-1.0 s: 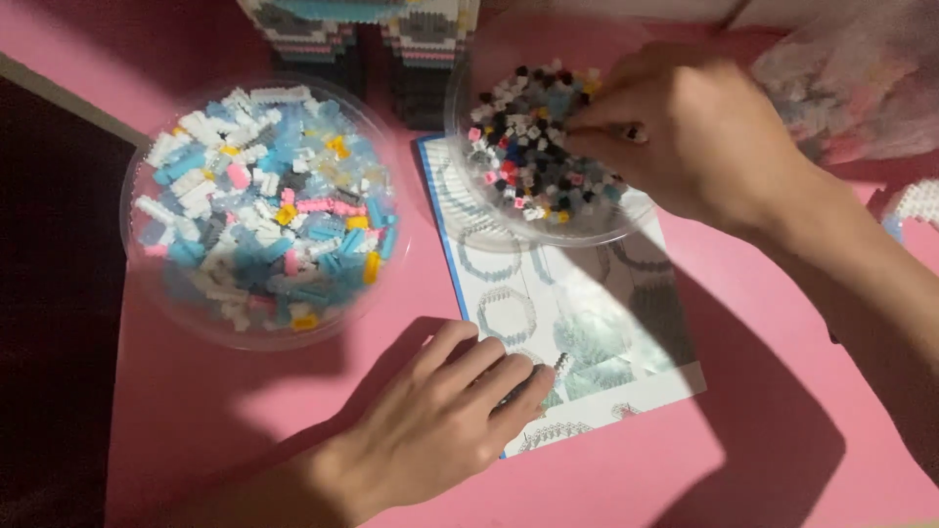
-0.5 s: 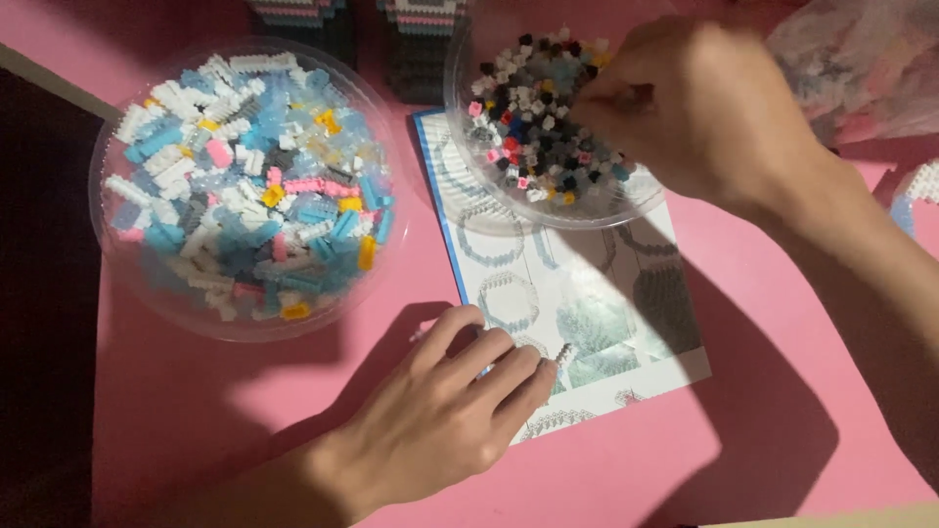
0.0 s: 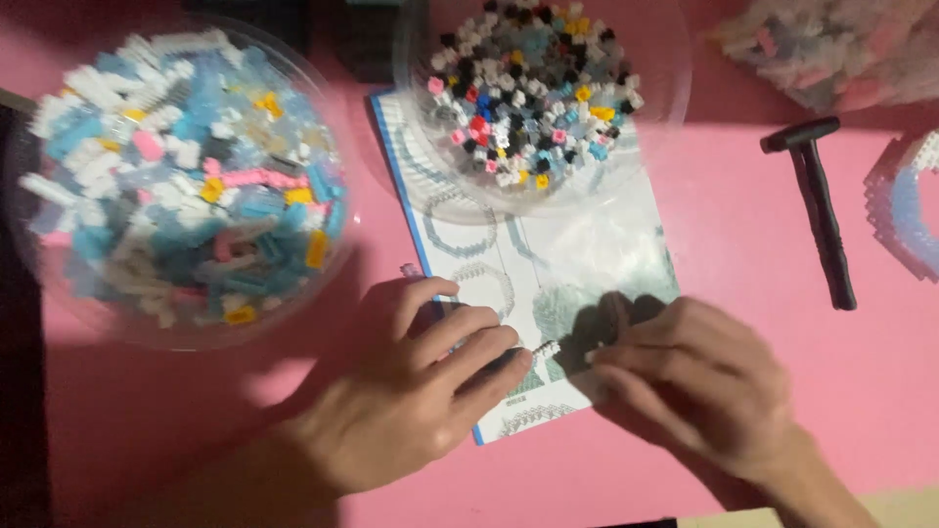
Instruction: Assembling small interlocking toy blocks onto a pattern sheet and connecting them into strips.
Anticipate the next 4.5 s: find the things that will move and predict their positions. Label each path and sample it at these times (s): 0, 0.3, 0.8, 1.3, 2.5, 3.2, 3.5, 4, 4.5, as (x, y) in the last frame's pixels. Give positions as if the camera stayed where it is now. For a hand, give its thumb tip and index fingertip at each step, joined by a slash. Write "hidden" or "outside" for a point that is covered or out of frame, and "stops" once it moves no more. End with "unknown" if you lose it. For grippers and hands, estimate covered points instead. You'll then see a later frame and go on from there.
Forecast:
curved strip of blue and white blocks: (534, 356) (538, 365) (546, 371) (559, 417) (489, 308) (494, 310) (495, 312) (537, 367) (540, 359)
tiny white block: (590, 356) (567, 376) (571, 378) (596, 373) (567, 368) (560, 368) hidden hidden hidden
left hand: (491, 361)/(522, 355) (515, 370)/(534, 362) (548, 376)/(518, 366) (529, 417)/(533, 410) (561, 459)/(563, 340) (565, 483)/(562, 337) (558, 493)/(559, 335) (535, 490)/(550, 330) (540, 490)/(535, 330)
right hand: (599, 371)/(600, 355) (582, 390)/(596, 376) (573, 397)/(580, 371) (591, 388)/(603, 368) (587, 386)/(573, 360) (575, 386)/(571, 362) (573, 394)/(566, 365) (549, 413)/(575, 383) (523, 504)/(553, 386)

